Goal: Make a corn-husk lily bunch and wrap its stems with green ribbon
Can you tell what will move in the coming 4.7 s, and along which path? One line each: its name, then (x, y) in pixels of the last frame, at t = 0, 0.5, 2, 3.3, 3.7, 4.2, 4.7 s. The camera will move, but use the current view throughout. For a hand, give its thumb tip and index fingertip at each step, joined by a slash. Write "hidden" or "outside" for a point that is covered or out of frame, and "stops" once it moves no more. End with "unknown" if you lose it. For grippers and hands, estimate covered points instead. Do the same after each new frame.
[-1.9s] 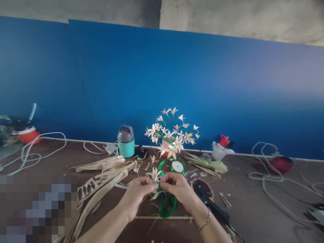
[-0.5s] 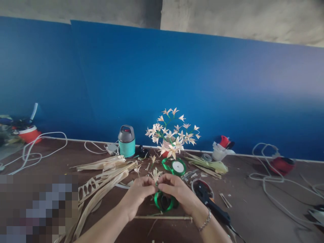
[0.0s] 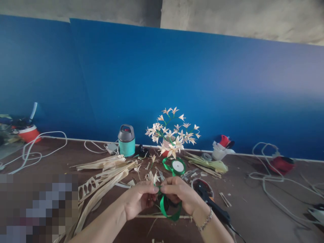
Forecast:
green satin ribbon: (167, 207) (165, 203) (158, 201) (160, 202) (159, 204) stops
left hand: (157, 191)/(155, 190) (160, 197)/(155, 199) (160, 184)/(153, 186) (155, 180)/(154, 185) (158, 180)/(157, 184) (154, 178)/(151, 183) (159, 180)/(156, 184)
right hand: (161, 189)/(165, 192) (161, 190)/(158, 188) (166, 184)/(160, 174) (166, 178)/(164, 180) (165, 179)/(162, 182) (166, 178)/(163, 179) (164, 179)/(162, 182)

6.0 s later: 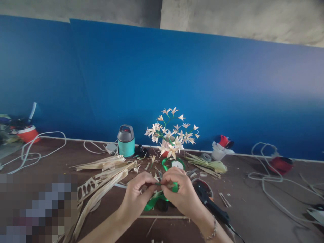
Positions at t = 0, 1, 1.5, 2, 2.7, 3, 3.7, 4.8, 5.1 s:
corn-husk lily bunch: (157, 187) (159, 190) (159, 188) (159, 189) (159, 193) (159, 196) (155, 191) stops
green satin ribbon: (156, 200) (151, 204) (153, 205) (160, 206) (165, 209) (165, 209) (163, 204) (163, 202) (163, 208)
left hand: (157, 186)/(159, 188) (158, 185)/(157, 190) (159, 184)/(158, 186) (159, 186)/(159, 185) (159, 184)/(157, 184) (158, 186)/(158, 184) (156, 186)/(156, 175) (157, 182)/(158, 189) (156, 183)/(157, 189)
right hand: (164, 185)/(163, 189) (161, 190)/(159, 188) (165, 187)/(162, 188) (162, 188)/(162, 193) (161, 187)/(157, 182) (161, 185)/(161, 191) (158, 184)/(158, 187) (158, 178)/(161, 183) (158, 180)/(160, 184)

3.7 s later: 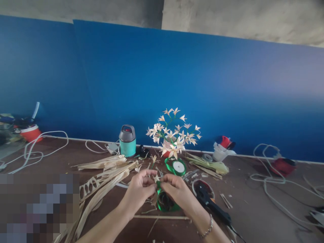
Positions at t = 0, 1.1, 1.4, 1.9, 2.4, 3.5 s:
green satin ribbon: (165, 204) (164, 203) (164, 208) (161, 208) (158, 207) (160, 209)
left hand: (158, 186)/(157, 175) (159, 182)/(160, 189) (158, 183)/(159, 189) (160, 187)/(158, 193) (157, 183)/(157, 188) (157, 187)/(158, 190)
right hand: (159, 184)/(160, 188) (160, 178)/(163, 183) (160, 180)/(162, 184) (158, 182)/(159, 187) stops

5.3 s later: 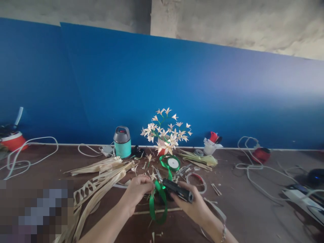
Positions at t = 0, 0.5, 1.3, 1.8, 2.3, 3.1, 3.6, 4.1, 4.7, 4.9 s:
corn-husk lily bunch: (153, 190) (153, 190) (154, 191) (154, 191) (154, 192) (154, 192) (154, 192) (154, 192) (156, 195) (156, 197)
green satin ribbon: (158, 202) (158, 204) (159, 204) (159, 204) (159, 205) (159, 205) (160, 204) (160, 201) (158, 204) (165, 202)
black hot glue gun: hidden (173, 193) (173, 194) (174, 194) (174, 194) (175, 195) (176, 193) (193, 182) (201, 183) (203, 184)
left hand: (155, 186)/(154, 191) (156, 187)/(153, 192) (155, 187)/(154, 192) (156, 187)/(155, 192) (157, 186)/(154, 192) (156, 188)/(154, 193) (157, 188)/(156, 192) (156, 187)/(155, 192) (158, 194)/(159, 197) (159, 191)/(158, 194)

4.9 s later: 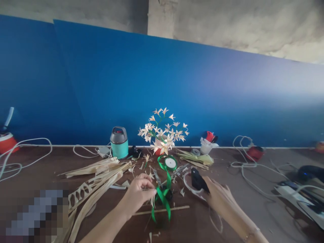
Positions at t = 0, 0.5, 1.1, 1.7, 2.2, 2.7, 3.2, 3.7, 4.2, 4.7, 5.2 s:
corn-husk lily bunch: (153, 196) (155, 196) (156, 195) (157, 196) (157, 197) (157, 197) (156, 196) (156, 196) (156, 196) (156, 197) (155, 204)
green satin ribbon: (162, 201) (155, 211) (155, 212) (155, 214) (155, 215) (155, 215) (154, 214) (153, 214) (154, 213) (154, 212) (156, 212)
black hot glue gun: (199, 182) (203, 191) stops
left hand: (156, 191)/(155, 194) (157, 192)/(157, 195) (150, 190)/(155, 192) (155, 194)/(159, 194) (155, 193)/(157, 194) (154, 192)/(156, 194) (152, 193)/(154, 195) (151, 192)/(153, 195) (152, 192)/(158, 191) (152, 193)/(157, 195) (158, 202)/(160, 202)
right hand: (205, 191)/(199, 181) (163, 195)/(160, 188) (157, 194)/(161, 201) (160, 197)/(161, 203) (162, 197)/(163, 202) (160, 196)/(158, 198) (158, 194)/(157, 197) (157, 194)/(157, 195) (158, 194)/(157, 196) (160, 191)/(160, 191) (161, 189)/(163, 197)

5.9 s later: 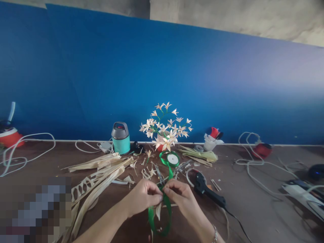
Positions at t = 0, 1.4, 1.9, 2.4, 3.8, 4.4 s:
corn-husk lily bunch: (159, 206) (153, 194) (153, 196) (153, 201) (152, 193) (154, 196)
green satin ribbon: (163, 211) (160, 206) (158, 207) (159, 208) (157, 203) (158, 207)
left hand: (162, 198)/(163, 203) (158, 184)/(159, 190) (159, 190)/(158, 197) (159, 194)/(158, 199) (155, 183)/(156, 188) (157, 188)/(157, 194)
right hand: (164, 188)/(165, 195) (164, 179)/(163, 186) (157, 185)/(160, 188) (158, 188)/(159, 192) (160, 176)/(160, 184) (158, 184)/(161, 191)

